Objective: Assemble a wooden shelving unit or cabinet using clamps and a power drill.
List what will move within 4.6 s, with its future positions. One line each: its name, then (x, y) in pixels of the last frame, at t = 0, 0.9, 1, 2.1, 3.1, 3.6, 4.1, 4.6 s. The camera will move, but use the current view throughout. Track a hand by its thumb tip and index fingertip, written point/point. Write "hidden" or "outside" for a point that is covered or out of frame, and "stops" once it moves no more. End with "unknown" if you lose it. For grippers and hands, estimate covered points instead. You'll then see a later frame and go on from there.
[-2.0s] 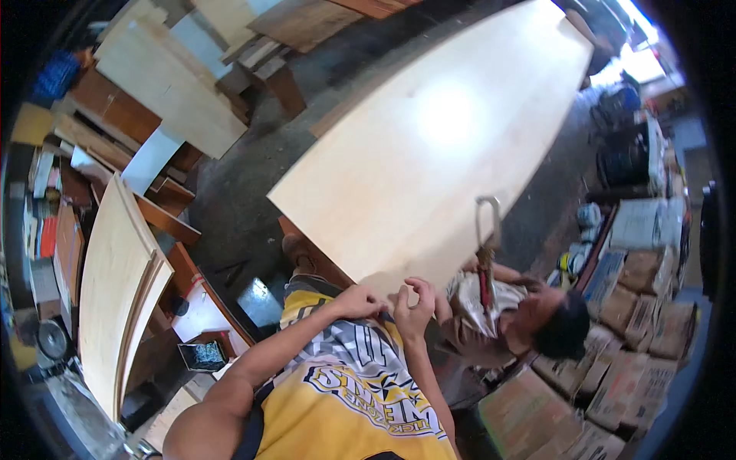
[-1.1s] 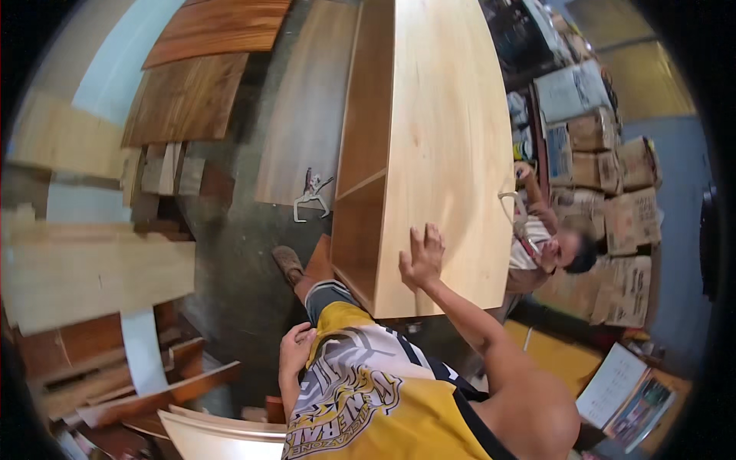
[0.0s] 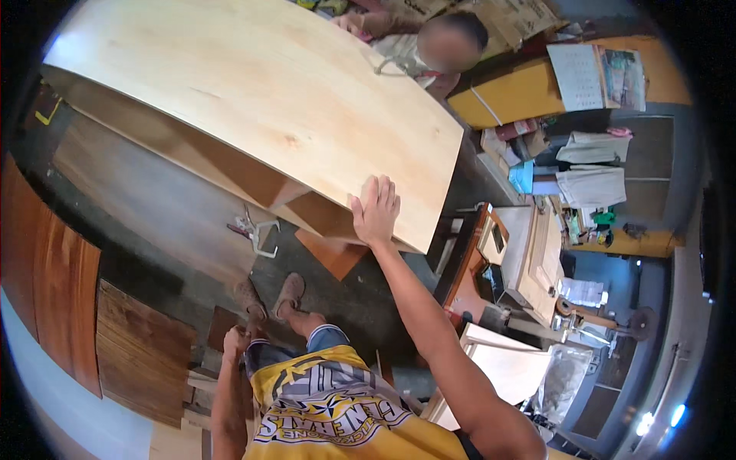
left hand: (250, 331)/(244, 329) (277, 201)/(273, 204) (276, 201)/(271, 203) (258, 234)/(251, 220) (241, 231)/(239, 223) (258, 241)/(257, 232) (235, 254)/(228, 246) (248, 243)/(244, 238)
right hand: (356, 196)/(377, 177) (369, 211)/(377, 191) (370, 211)/(377, 190) (365, 212)/(365, 200) (419, 237)/(425, 223) (414, 237)/(417, 227) stops

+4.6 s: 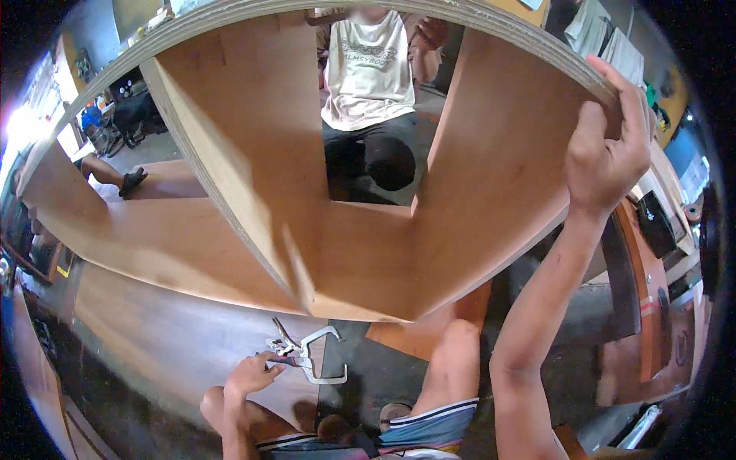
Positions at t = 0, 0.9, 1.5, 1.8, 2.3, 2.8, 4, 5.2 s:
locking C-clamp pliers with red and black handle: (299, 355) (299, 355) (300, 352) (305, 363) (304, 369) (309, 371) (307, 362) hidden
left hand: (282, 366)/(278, 359) (278, 355)/(277, 350) (305, 369)/(302, 346) (303, 376)/(301, 352) (306, 373)/(304, 356) (285, 379)/(279, 364) (276, 367)/(257, 327) unknown
right hand: (599, 101)/(591, 61) (593, 101)/(591, 65) (589, 98)/(588, 66) (588, 90)/(586, 57) unknown

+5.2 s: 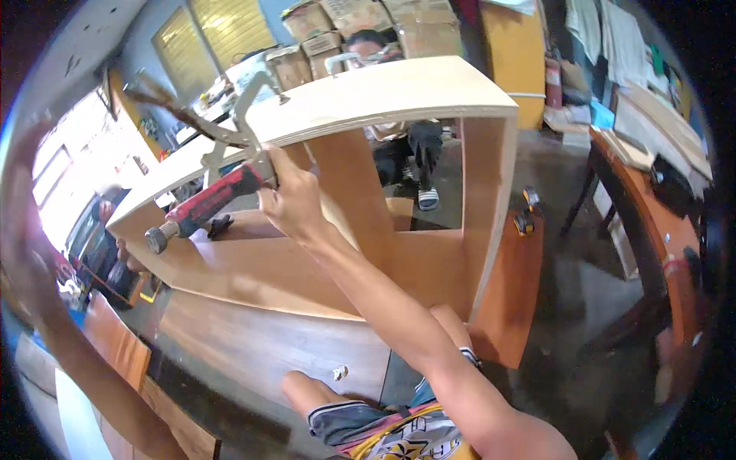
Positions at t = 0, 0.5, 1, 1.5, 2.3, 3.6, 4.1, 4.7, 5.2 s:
locking C-clamp pliers with red and black handle: (244, 155) (249, 147) (257, 142) (275, 135) (288, 128) (236, 160) (235, 159) (246, 159) (248, 160)
left hand: (44, 154)/(36, 115) (264, 213)/(212, 140) (241, 140)/(236, 146) (289, 116)/(285, 117) (324, 114)/(304, 118) (254, 187)/(195, 147) (246, 218)/(220, 185) (245, 160)/(171, 118) (192, 190)/(177, 145)
right hand: (262, 184)/(270, 141) (267, 175)/(269, 136) (264, 167)/(259, 139) (317, 169)/(333, 150) (301, 167)/(306, 166) (271, 181)/(280, 173) (280, 192)/(284, 174) (284, 188)/(288, 175) (285, 184)/(288, 176)

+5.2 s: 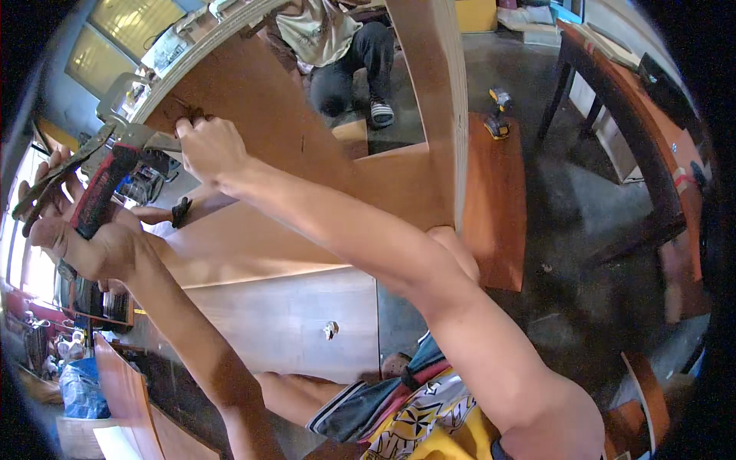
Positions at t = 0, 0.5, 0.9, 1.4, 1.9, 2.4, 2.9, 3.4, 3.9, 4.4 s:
locking C-clamp pliers with red and black handle: (118, 140) (114, 150) (121, 147) (76, 164) (83, 154) (89, 151) (92, 142) (91, 147) (103, 137) (125, 119)
left hand: (34, 225)/(34, 176) (52, 215)/(43, 217) (61, 222)/(36, 204) (62, 207)/(32, 192) (72, 213)/(37, 195) (79, 221)/(47, 216) (75, 208)/(42, 208) (59, 248)/(33, 223) (57, 212)/(21, 216) (84, 232)/(102, 237)
right hand: (188, 146)/(190, 135) (184, 200)/(196, 139) (188, 154)/(189, 146) (208, 181)/(136, 149) (77, 235)/(34, 176) (101, 232)/(55, 177) (335, 1)/outside outside outside outside

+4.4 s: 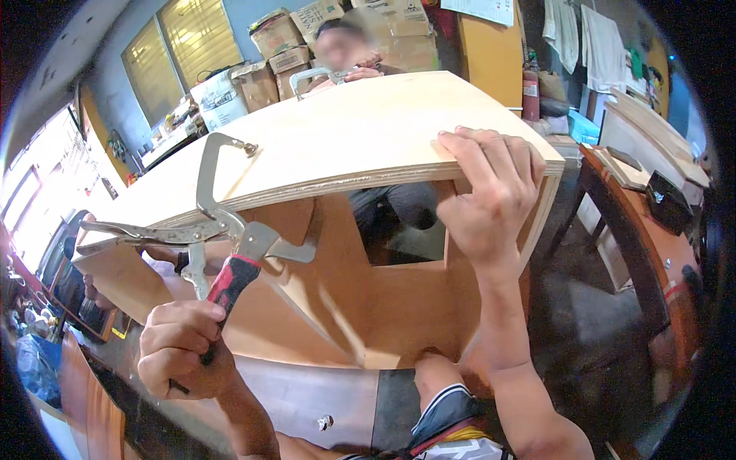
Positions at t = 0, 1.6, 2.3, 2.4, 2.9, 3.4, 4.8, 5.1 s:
locking C-clamp pliers with red and black handle: (236, 236) (263, 454) (349, 431) (354, 425) (341, 429) (333, 429) stops
left hand: (186, 354)/(191, 349) outside (364, 417)/(368, 417) (368, 411)/(371, 411) (375, 428)/(368, 425) (369, 427)/(366, 427) (419, 399)/(416, 387) (423, 396)/(421, 387)
right hand: (458, 161)/(450, 143) (452, 167)/(450, 142) (455, 170)/(452, 144) (456, 169)/(454, 143) (462, 170)/(456, 144) (453, 167)/(451, 141) (450, 154)/(457, 129) (444, 154)/(455, 132)

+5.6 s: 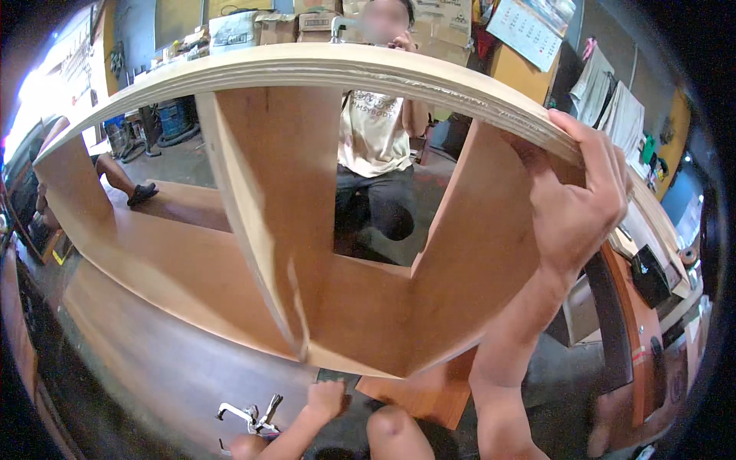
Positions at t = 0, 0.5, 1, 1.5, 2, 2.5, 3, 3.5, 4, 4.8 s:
left hand: (348, 397)/(338, 384) outside (520, 208)/(477, 212) (482, 216)/(386, 156) (485, 169)/(428, 189) (497, 108)/(483, 115) (541, 149)/(539, 158) (530, 153)/(526, 165) (529, 160)/(526, 172) (537, 184)/(535, 198)
right hand: (526, 140)/(556, 114) (541, 184)/(546, 159) (639, 274)/(619, 250) (616, 142)/(610, 145) (415, 8)/(411, 17) (365, 45)/(374, 60) (389, 37)/(391, 52) (389, 34)/(379, 57) (384, 35)/(364, 64) (386, 41)/(391, 64)

